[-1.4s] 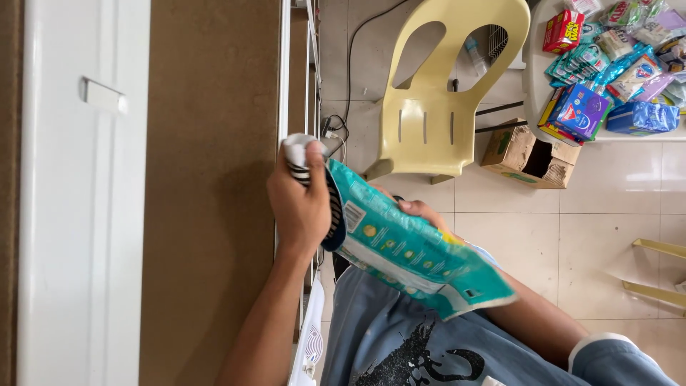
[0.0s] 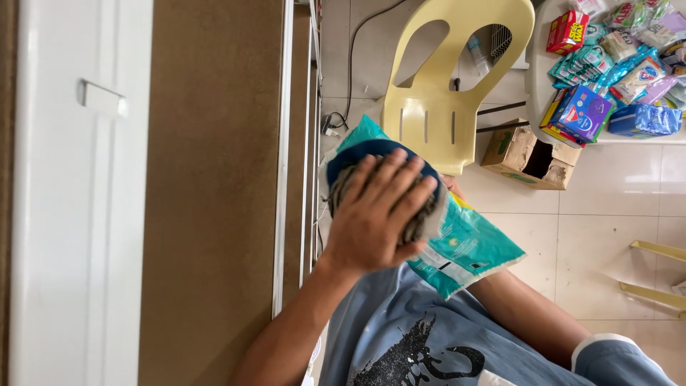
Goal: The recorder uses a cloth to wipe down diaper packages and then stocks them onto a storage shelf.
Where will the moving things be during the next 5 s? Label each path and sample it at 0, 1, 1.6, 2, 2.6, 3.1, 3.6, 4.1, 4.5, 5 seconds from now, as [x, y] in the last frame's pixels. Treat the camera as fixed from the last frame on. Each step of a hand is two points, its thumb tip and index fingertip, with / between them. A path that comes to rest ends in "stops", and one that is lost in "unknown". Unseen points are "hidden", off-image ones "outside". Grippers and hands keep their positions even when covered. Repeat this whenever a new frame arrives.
teal Pampers diaper pack: [427, 214] [440, 195] [442, 201] [435, 201] [447, 192] [437, 188] [399, 186] [400, 212] [410, 208] [421, 204]
navy and white striped cloth: [384, 193] [393, 200] [350, 169] [404, 202] [425, 227] [382, 199] [430, 230] [348, 178] [362, 183] [374, 181]
left hand: [432, 238]/[430, 179] [423, 260]/[430, 201] [389, 202]/[385, 151] [432, 256]/[441, 205] [451, 292]/[465, 236] [370, 223]/[397, 181] [488, 289]/[495, 225] [381, 179]/[362, 133] [419, 223]/[415, 173] [424, 230]/[423, 168]
right hand: [436, 172]/[400, 169] [440, 182]/[415, 170] [455, 232]/[431, 219] [481, 245]/[453, 229] [474, 166]/[439, 153] [471, 157]/[431, 143] [440, 179]/[405, 161] [424, 224]/[388, 161] [397, 227]/[395, 180] [426, 192]/[409, 164]

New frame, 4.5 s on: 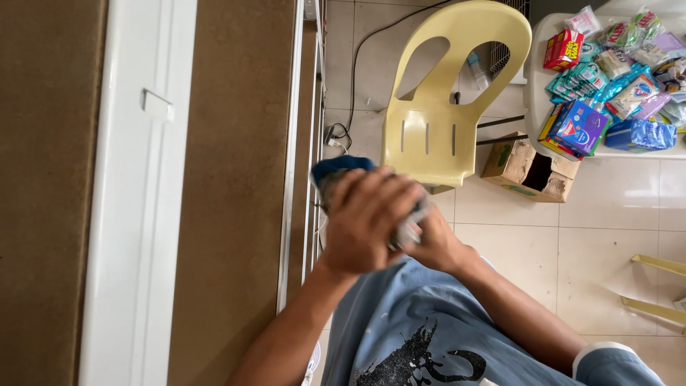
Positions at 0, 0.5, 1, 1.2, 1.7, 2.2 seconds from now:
teal Pampers diaper pack: [410, 220] [421, 216] [403, 200] [402, 197] [437, 210] [386, 223]
navy and white striped cloth: [364, 195] [376, 194] [353, 192] [352, 193] [362, 219] [343, 220]
left hand: [419, 235]/[415, 187] [424, 241]/[423, 182] [388, 200]/[380, 171] [383, 192]/[376, 187] [374, 175]/[375, 163] [354, 171]/[355, 169]
right hand: [397, 239]/[395, 192] [425, 205]/[410, 177] [414, 213]/[399, 181] [415, 216]/[400, 177] [446, 180]/[400, 173] [430, 176]/[393, 182]

